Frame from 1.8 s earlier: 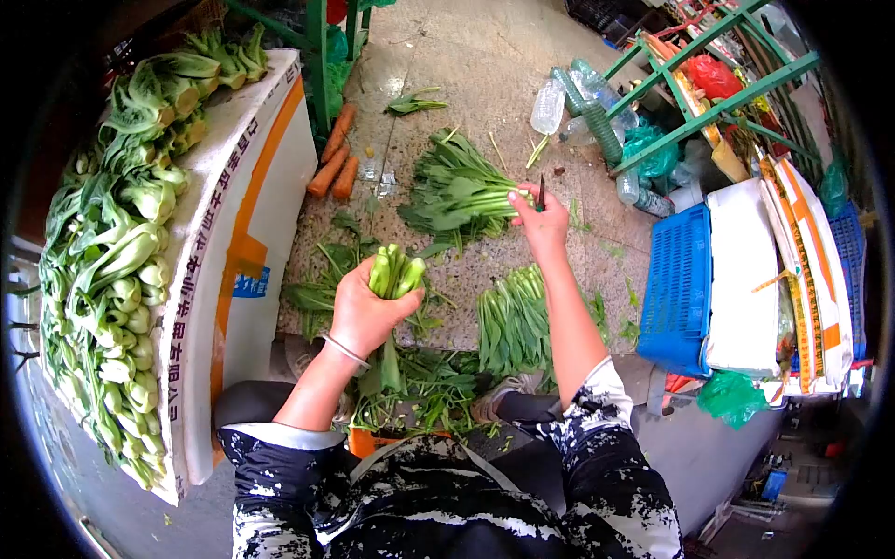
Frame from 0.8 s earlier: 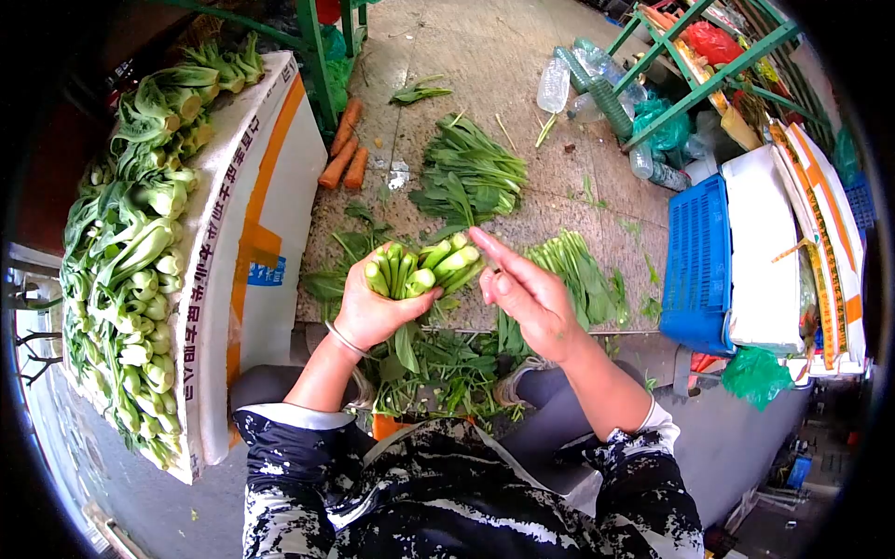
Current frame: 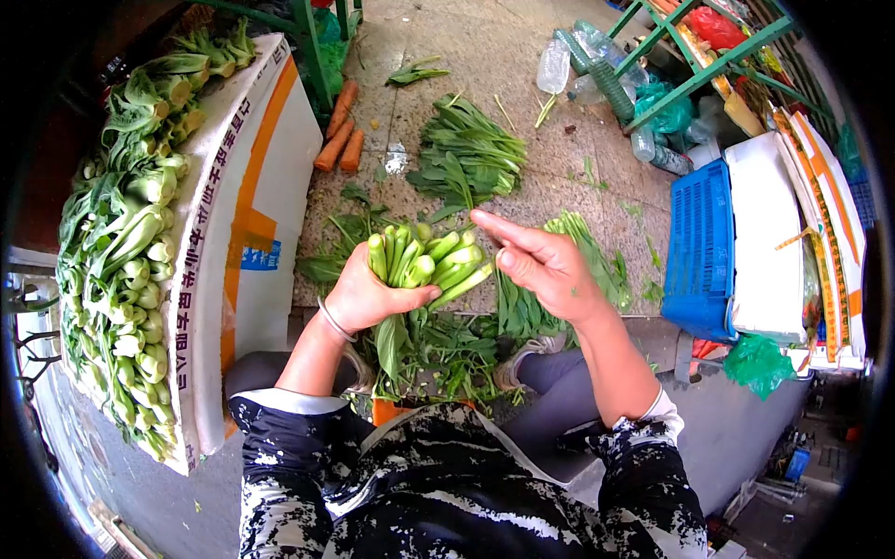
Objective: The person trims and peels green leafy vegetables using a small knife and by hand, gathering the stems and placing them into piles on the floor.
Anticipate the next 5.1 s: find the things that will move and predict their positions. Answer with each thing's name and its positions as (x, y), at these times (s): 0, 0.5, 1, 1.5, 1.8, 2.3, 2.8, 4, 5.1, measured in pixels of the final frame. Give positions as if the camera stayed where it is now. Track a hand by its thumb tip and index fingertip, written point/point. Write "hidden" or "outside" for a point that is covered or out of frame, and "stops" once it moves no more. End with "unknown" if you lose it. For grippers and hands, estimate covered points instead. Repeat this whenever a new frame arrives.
small knife with teal handle: hidden hidden (488, 259) (491, 240) (480, 257) (482, 255) (514, 242) (540, 234) (499, 263)
bunch of leafy green stalks: (418, 268) (421, 276) (407, 261) (413, 264) (423, 269) (429, 276) (421, 276) (351, 238) (436, 308)
left hand: (439, 293)/(424, 259) (437, 305)/(423, 269) (429, 281)/(414, 247) (432, 286)/(419, 256) (443, 294)/(433, 267) (445, 305)/(436, 274) (439, 289)/(436, 259) (376, 215)/(359, 201) (456, 318)/(457, 290)
right hand: (497, 255)/(479, 219) (502, 249)/(489, 223) (488, 277)/(474, 237) (495, 256)/(487, 222) (480, 272)/(468, 232) (486, 268)/(470, 241) (479, 245)/(473, 240) (497, 245)/(506, 227) (471, 272)/(462, 271)

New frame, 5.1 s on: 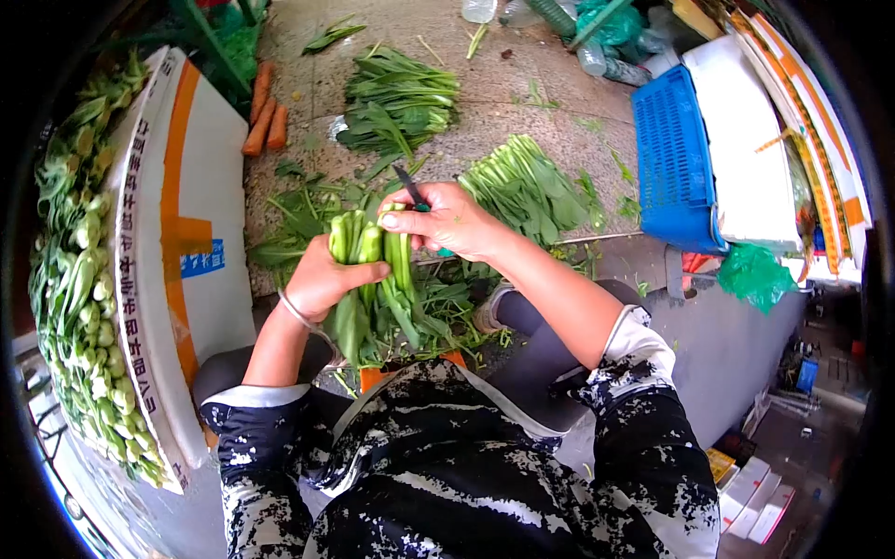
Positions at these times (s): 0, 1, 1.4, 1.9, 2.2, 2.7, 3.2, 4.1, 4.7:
small knife with teal handle: (418, 201) hidden hidden (533, 179) (486, 174) (418, 169) (416, 166) (413, 159) (375, 217)
bunch of leafy green stalks: (372, 266) (412, 315) (508, 191) (514, 184) (521, 181) stops
leafy green stalk: hidden (394, 188) (394, 188) (394, 188) (394, 188) (401, 178) (325, 197) (305, 184) (323, 188)
leafy green stalk: hidden (391, 133) (391, 133) (391, 133) (391, 133) (391, 133) (391, 133) (394, 139) (344, 204)
heap of loose leaf trimmings: (308, 224) (308, 224) (308, 224) (308, 224) (321, 218) (313, 220) (330, 214) stops
left hand: (386, 272)/(383, 241) (380, 275)/(400, 265) (443, 247)/(445, 238) (411, 259)/(405, 244) (414, 230)/(410, 204) (326, 289)/(322, 259) (324, 178)/(336, 172) (323, 180)/(323, 177) (331, 186)/(331, 186)
right hand: (384, 218)/(382, 220) (414, 337)/(414, 279) (511, 210)/(527, 163) (512, 200)/(538, 162) (521, 179)/(549, 143) (400, 175)/(417, 185) (336, 197)/(339, 201) (401, 162)/(414, 158) (362, 175)/(345, 177)

